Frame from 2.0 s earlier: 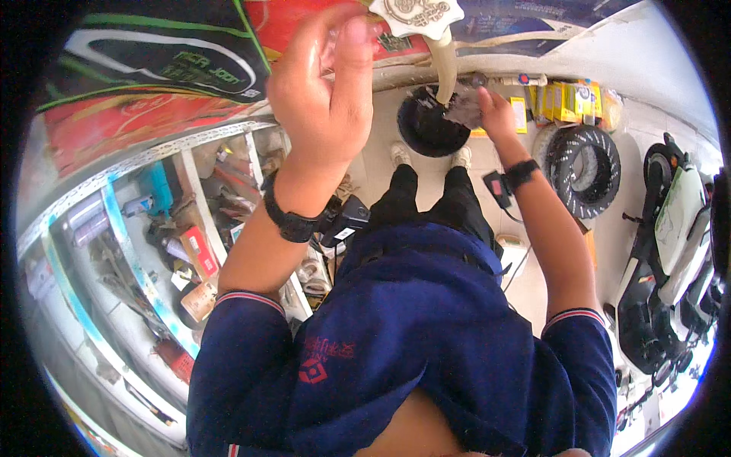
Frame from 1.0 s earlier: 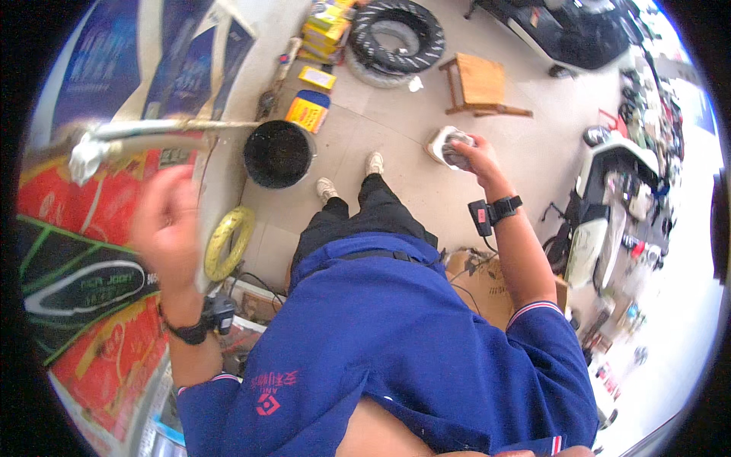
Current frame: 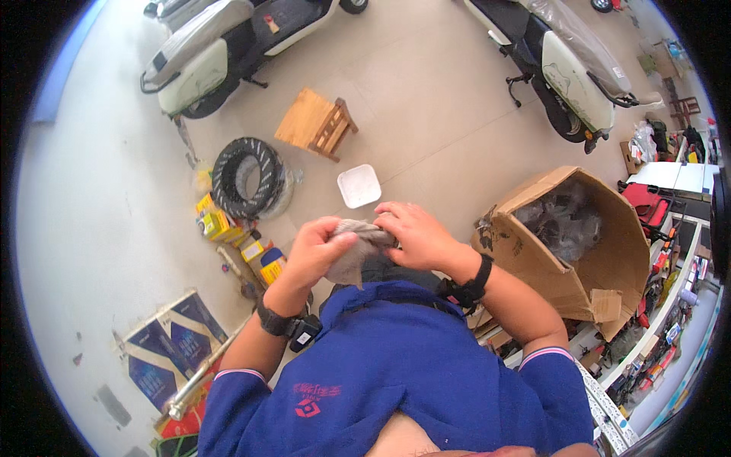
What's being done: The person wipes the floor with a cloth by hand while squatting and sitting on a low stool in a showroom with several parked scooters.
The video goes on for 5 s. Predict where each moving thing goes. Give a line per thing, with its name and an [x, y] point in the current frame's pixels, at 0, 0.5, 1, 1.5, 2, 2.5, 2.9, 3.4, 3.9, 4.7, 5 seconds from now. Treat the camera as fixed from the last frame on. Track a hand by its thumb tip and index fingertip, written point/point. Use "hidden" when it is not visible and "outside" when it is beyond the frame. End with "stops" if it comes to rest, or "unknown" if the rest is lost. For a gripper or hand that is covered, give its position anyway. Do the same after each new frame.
grey cleaning cloth: [356, 246] [439, 149] [469, 110] [492, 112] [476, 47] [426, 22] [390, 32] [368, 79] [367, 82] [397, 65] [398, 66]
left hand: [354, 237]/[357, 233] [393, 122]/[388, 121] [419, 66]/[413, 68] [404, 64]/[400, 69] [362, 88]/[359, 95] [312, 78]/[305, 85] [321, 93]/[307, 97] [320, 99]/[305, 100] stops
right hand: [396, 246]/[376, 222] [470, 155]/[459, 137] [495, 113]/[491, 110] [507, 117]/[503, 116] [483, 47]/[479, 48] [428, 17]/[430, 19] [395, 29]/[397, 28] [396, 72]/[387, 65] [381, 86]/[373, 78] [403, 77]/[401, 67] [399, 82]/[399, 69]

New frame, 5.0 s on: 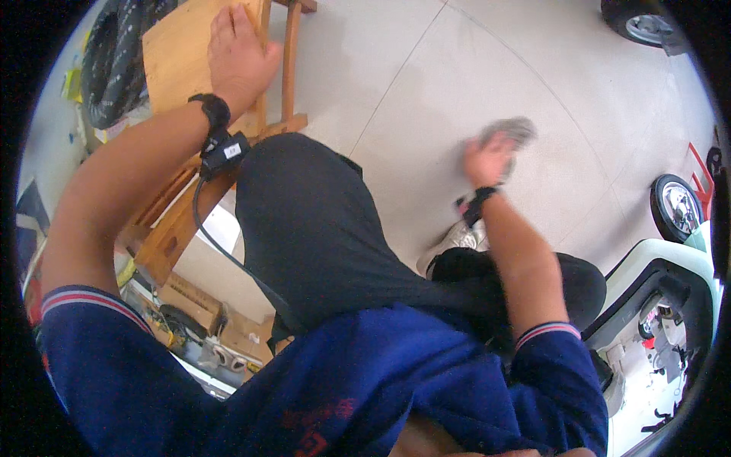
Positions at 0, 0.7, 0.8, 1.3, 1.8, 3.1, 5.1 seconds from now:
grey cleaning cloth: [507, 137] [499, 42] [480, 32] [415, 90] [574, 176] [588, 192] [464, 36]
left hand: [266, 38]/[239, 6] [274, 40]/[246, 2] [270, 40]/[243, 3] [260, 43]/[239, 6] [257, 42]/[234, 4] [236, 46]/[223, 10] [271, 44]/[241, 8]
right hand: [472, 144]/[502, 134] [480, 63]/[489, 40] [446, 48]/[461, 25] [411, 116]/[402, 91] [563, 153]/[574, 170] [587, 174]/[584, 178] [446, 57]/[458, 37]

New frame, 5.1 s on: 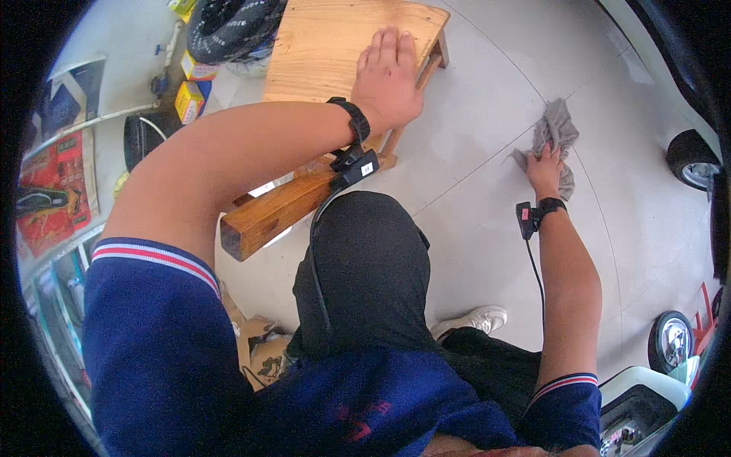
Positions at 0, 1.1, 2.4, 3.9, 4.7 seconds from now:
grey cleaning cloth: [553, 143] [434, 163] [429, 159] [355, 115] [428, 187]
small wooden chair: [337, 74] [295, 52] [289, 42] stops
left hand: [412, 83]/[403, 34] [353, 50]/[375, 16] [443, 202]/[463, 183] [364, 138]/[359, 115] [404, 29]/outside
right hand: [531, 156]/[546, 142] [477, 191]/[483, 166] [576, 317]/[577, 303] [594, 307]/[589, 299] [464, 252]/[464, 229]

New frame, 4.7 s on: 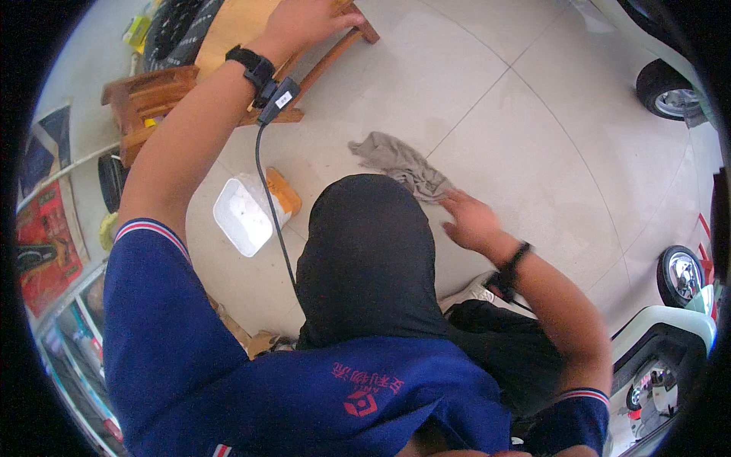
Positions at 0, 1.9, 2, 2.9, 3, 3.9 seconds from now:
grey cleaning cloth: [402, 166] [415, 191] [435, 186] [605, 213] [610, 174] [635, 202]
left hand: [349, 15]/outside [321, 27]/outside [324, 26]/outside [312, 28]/outside [318, 28]/outside [331, 27]/outside
right hand: [450, 222]/[445, 199] [425, 219]/[415, 203] [445, 208]/[438, 190] [588, 201]/[596, 198] [589, 158]/[599, 155] [624, 203]/[627, 204]

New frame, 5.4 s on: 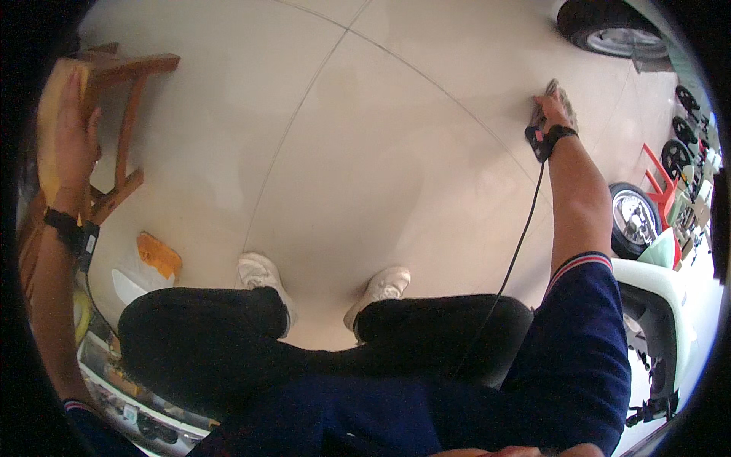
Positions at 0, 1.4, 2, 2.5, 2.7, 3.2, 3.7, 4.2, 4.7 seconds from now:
grey cleaning cloth: [554, 110] [534, 136] [530, 311] [530, 311] [530, 311] [536, 281] [483, 224] [496, 317] [481, 227]
left hand: [89, 105]/[80, 72] [95, 87]/[91, 56] [100, 83]/[93, 50] [106, 82]/[97, 44] [97, 91]/[87, 56] [112, 78]/[93, 49] [93, 97]/[84, 70] [106, 75]/[100, 61] [109, 91]/[105, 80]
right hand: [537, 97]/[546, 97] [486, 133]/[506, 116] [555, 244]/[551, 237] [666, 272]/[662, 247] [521, 244]/[540, 239] [515, 224]/[522, 233] [453, 204]/[457, 184] [484, 281]/[487, 291] [430, 226]/[444, 204]

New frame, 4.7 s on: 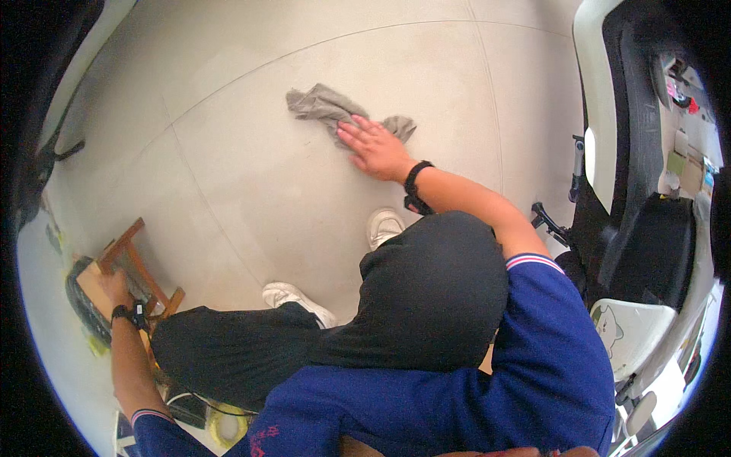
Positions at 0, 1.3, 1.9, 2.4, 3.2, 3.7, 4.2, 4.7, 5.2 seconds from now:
grey cleaning cloth: [343, 115] [502, 79] [272, 94] [302, 231] [208, 230] [256, 258] [494, 316] hidden hidden
left hand: [121, 269]/[115, 267] [133, 267]/[123, 260] [125, 279]/[104, 279] [129, 276]/[104, 276] [126, 267]/[98, 272] [129, 265]/[100, 270] [217, 375]/[220, 365] outside/[209, 444] unknown
right hand: [354, 156]/[342, 129] [494, 86]/[509, 81] [316, 113]/[294, 108] [346, 206]/[342, 196] [264, 230]/[246, 231] [328, 222]/[335, 217] [509, 257]/[517, 254] [527, 395]/[530, 390] unknown

